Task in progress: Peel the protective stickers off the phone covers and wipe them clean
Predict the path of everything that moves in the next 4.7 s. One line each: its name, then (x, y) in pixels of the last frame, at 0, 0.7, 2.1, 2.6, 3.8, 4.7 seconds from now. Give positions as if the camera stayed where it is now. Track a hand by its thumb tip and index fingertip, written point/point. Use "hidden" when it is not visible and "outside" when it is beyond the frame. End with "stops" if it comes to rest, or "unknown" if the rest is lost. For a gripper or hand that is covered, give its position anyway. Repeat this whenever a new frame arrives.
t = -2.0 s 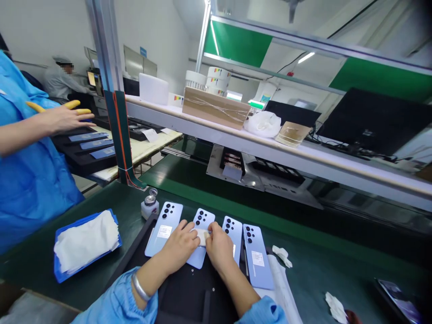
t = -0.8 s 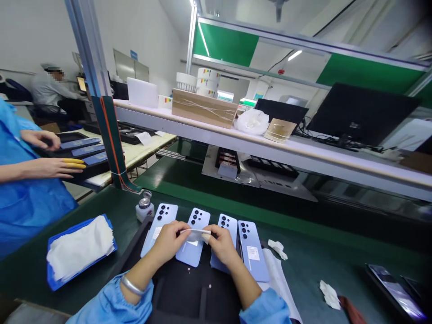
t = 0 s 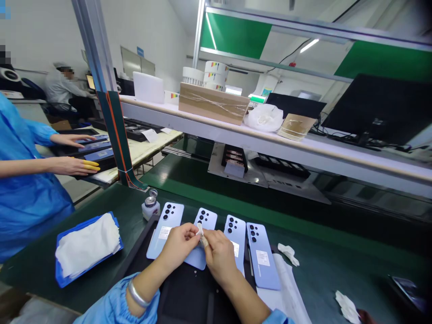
small white wiping cloth: (201, 235) (205, 237) (199, 241) (198, 239) (147, 198) (167, 219)
left hand: (202, 235)/(200, 235) (201, 234)/(196, 227) (155, 201)/(155, 195) (153, 203)/(154, 197) (164, 273)/(172, 258) (171, 281)/(169, 252)
right hand: (206, 239)/(199, 231) (207, 235)/(204, 237) (201, 243)/(197, 238) (201, 243)/(198, 238) (151, 200)/(148, 202) (172, 219)/(163, 219)

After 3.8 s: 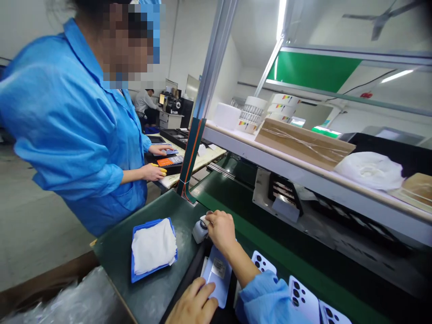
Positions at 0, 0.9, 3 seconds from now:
small white wiping cloth: (205, 219) (222, 251) (245, 242)
left hand: (215, 321)/(222, 303) outside/(225, 298) outside/(232, 310)
right hand: (209, 222)/(204, 222) (227, 253)/(218, 249) (249, 249)/(245, 247)

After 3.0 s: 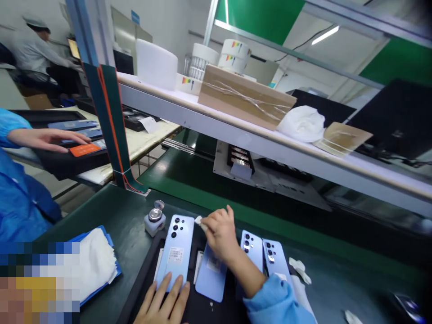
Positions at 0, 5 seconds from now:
small white wiping cloth: (200, 221) (296, 249)
left hand: (190, 313)/(191, 289) outside
right hand: (205, 226)/(200, 226) (297, 251)/(292, 251)

